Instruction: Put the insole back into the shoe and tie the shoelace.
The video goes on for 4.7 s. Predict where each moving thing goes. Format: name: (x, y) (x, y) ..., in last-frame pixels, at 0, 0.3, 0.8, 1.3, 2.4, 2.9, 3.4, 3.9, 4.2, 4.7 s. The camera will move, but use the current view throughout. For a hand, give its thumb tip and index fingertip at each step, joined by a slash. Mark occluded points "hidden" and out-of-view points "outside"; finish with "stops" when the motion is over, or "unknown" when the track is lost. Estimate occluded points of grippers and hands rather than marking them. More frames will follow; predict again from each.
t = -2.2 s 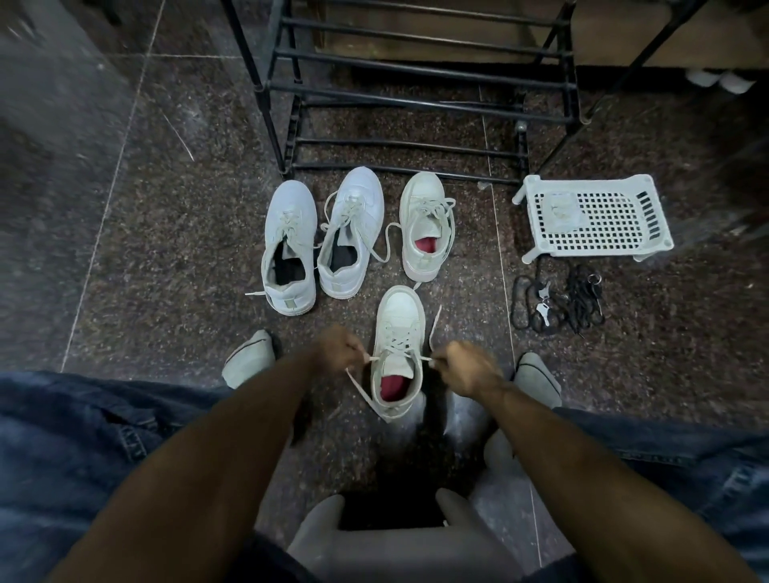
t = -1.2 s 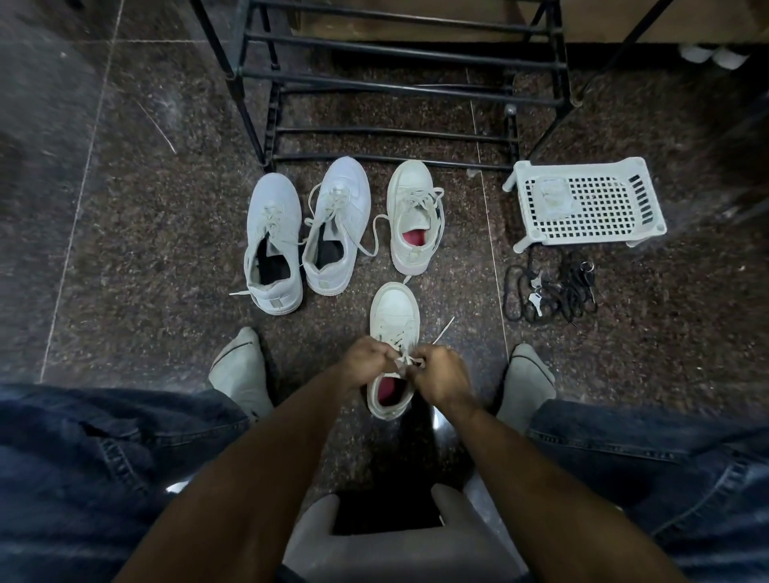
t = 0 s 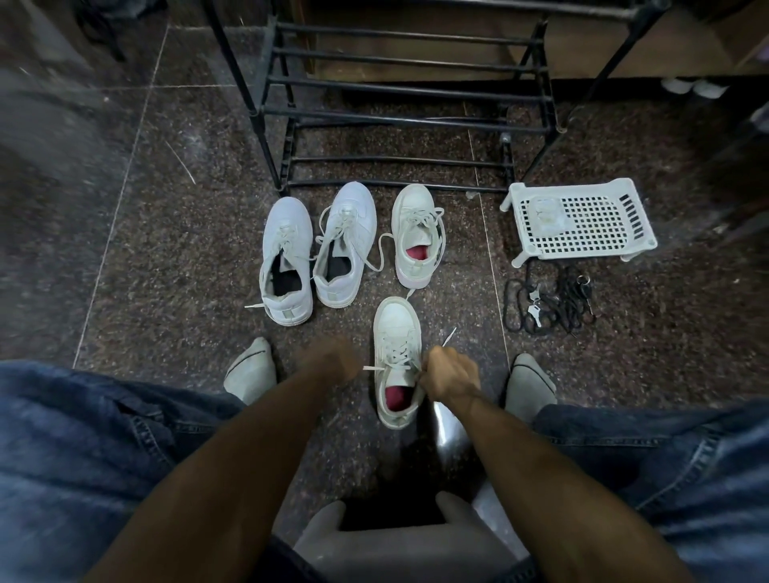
cream sneaker with red insole: (398, 362) (394, 368) (401, 381) (401, 386) (401, 384) (402, 383) (402, 372) stops
left hand: (356, 355)/(344, 351) (350, 360)/(338, 361) (390, 320)/(390, 331) (422, 285)/(423, 313) (427, 213)/(425, 202) (434, 298)/(446, 286) (302, 318)/(294, 307) (390, 370)/(390, 350) (390, 351)/(391, 352) (352, 371)/(343, 367)
right hand: (418, 373)/(426, 371) (456, 359)/(460, 363) (437, 345)/(438, 352) (422, 275)/(418, 293) (427, 276)/(424, 290) (431, 272)/(431, 296) (522, 291)/(530, 289) (422, 371)/(413, 361) (419, 364)/(417, 359) (450, 376)/(461, 375)

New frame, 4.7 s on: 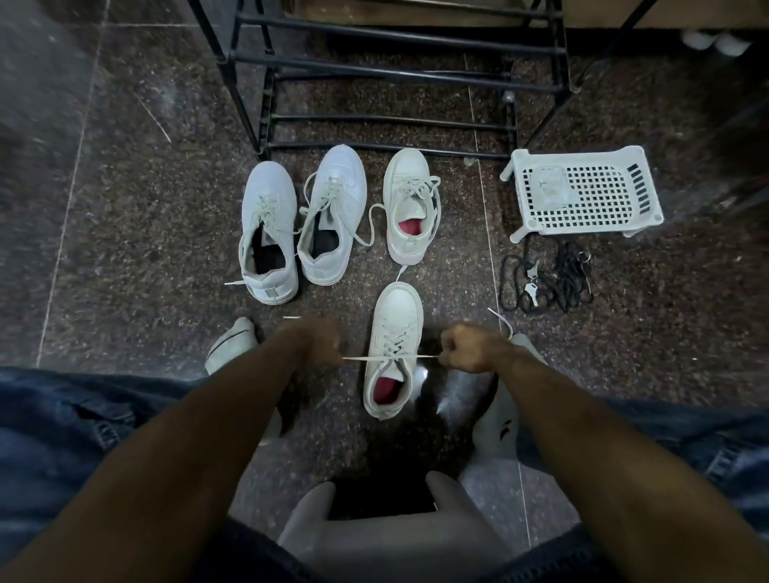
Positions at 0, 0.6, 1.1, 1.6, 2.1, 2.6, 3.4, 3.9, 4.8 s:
left hand: (341, 354)/(330, 349) (388, 309)/(393, 303) (397, 341)/(404, 312) (413, 334)/(419, 344) (391, 314)/(406, 331) (388, 307)/(406, 320) (390, 357)/(391, 355) (396, 354)/(396, 351) (386, 351)/(387, 349)
right hand: (443, 360)/(455, 359) (423, 316)/(418, 325) (453, 316)/(453, 324) (430, 313)/(426, 298) (443, 356)/(419, 345) (393, 353)/(392, 366) (400, 349)/(399, 356) (404, 349)/(399, 360) (413, 357)/(400, 356)

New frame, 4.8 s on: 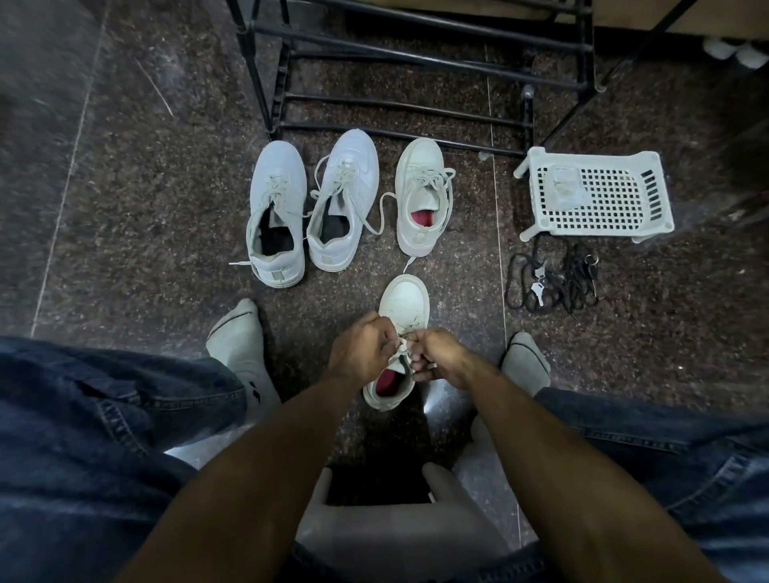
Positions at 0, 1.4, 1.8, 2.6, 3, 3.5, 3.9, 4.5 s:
cream sneaker with red insole: (396, 343) (397, 344) (398, 344) (401, 346) (443, 330) (488, 223) stops
cream sneaker with red insole: (422, 197) (422, 197) (422, 197) (422, 197) (422, 197) (425, 190) (403, 250) (383, 323)
left hand: (392, 341)/(393, 340) (393, 346)/(385, 359) (382, 341)/(378, 354) (397, 376)/(385, 363) (423, 316)/(415, 323) (421, 250)/(422, 224) (401, 299)/(401, 289) (381, 333)/(369, 304)
right hand: (419, 349)/(406, 347) (414, 351)/(406, 352) (431, 349)/(423, 352) (406, 370)/(419, 355) (472, 316)/(475, 320) (510, 241)/(514, 232) (435, 277)/(437, 272) (403, 339)/(410, 346)

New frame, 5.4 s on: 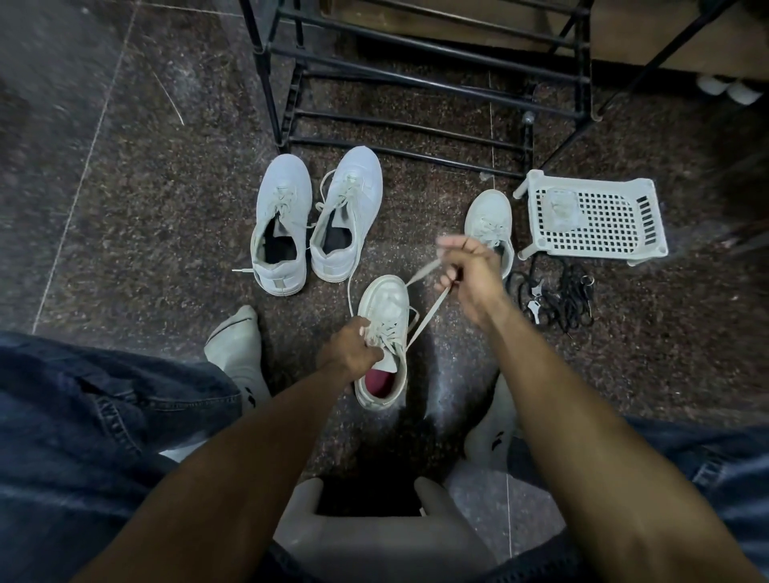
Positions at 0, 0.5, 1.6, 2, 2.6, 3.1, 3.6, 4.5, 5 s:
cream sneaker with red insole: (382, 341) (383, 343) (380, 342) (378, 343) (376, 345) (374, 349) (376, 351) (381, 367) (376, 378)
left hand: (380, 352)/(373, 329) (343, 311)/(353, 291) (378, 321)/(377, 313) (361, 289)/(363, 283) (374, 356)/(377, 342) (367, 377)/(379, 368) (365, 358)/(360, 366) (406, 329)/(412, 344) (436, 316)/(424, 349)
right hand: (442, 260)/(437, 246) (444, 327)/(440, 318) (388, 361)/(396, 355) (387, 360)/(394, 354) (390, 367)/(393, 345) (388, 369)/(384, 346) (392, 373)/(402, 377) (412, 336)/(415, 345) (405, 344)/(403, 359)

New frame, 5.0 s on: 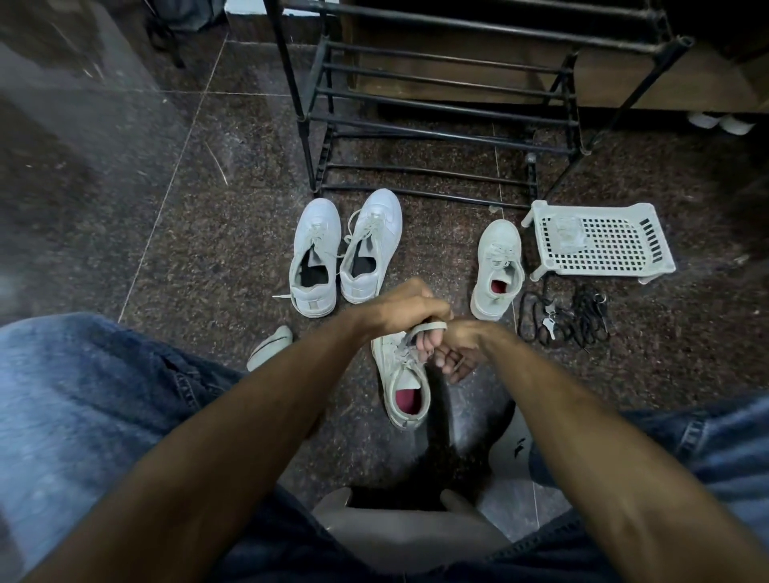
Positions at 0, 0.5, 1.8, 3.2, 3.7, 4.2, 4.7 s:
cream sneaker with red insole: (399, 369) (402, 363) (404, 359) (403, 357) stops
left hand: (449, 313)/(439, 340) (449, 288)/(445, 309) (358, 295)/(359, 303) (363, 375)/(362, 376) (390, 312)/(395, 305) (408, 340)/(409, 316) (427, 354)/(432, 360)
right hand: (425, 347)/(423, 361) (443, 282)/(433, 278) (459, 281)/(479, 298) (446, 363)/(458, 364) (433, 332)/(440, 339) (454, 322)/(455, 325) (441, 298)/(435, 293)

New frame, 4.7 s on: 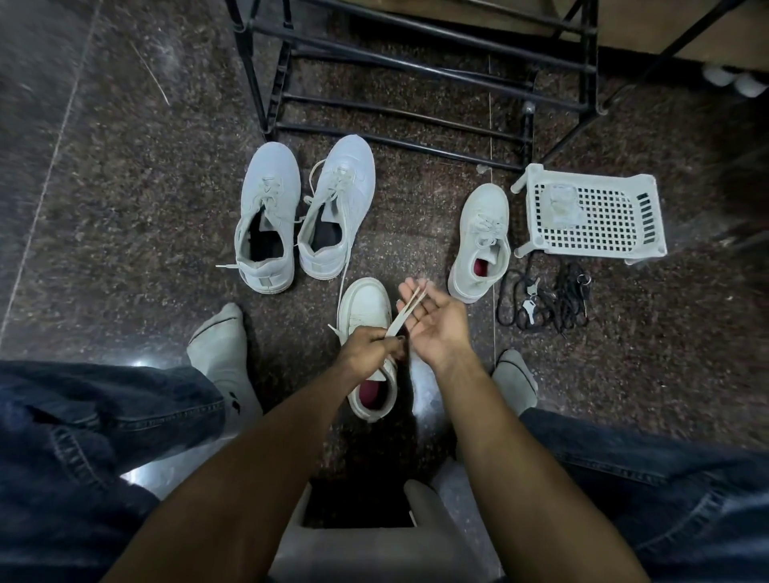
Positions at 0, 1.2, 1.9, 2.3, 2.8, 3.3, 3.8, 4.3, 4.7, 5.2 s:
left hand: (398, 347)/(403, 356) (379, 338)/(383, 338) (366, 363)/(367, 357) (373, 356)/(374, 357) (364, 352)/(364, 347) (373, 354)/(371, 353) (378, 351)/(361, 367) (353, 349)/(351, 364) (350, 347)/(340, 362) (368, 381)/(354, 367)
right hand: (417, 286)/(411, 280) (373, 369)/(370, 363) (379, 356)/(378, 355) (379, 356)/(371, 354) (384, 362)/(378, 362) (385, 360)/(376, 357) (386, 364)/(375, 363) (402, 360)/(394, 363) (416, 367)/(409, 357) (380, 377)/(387, 368)

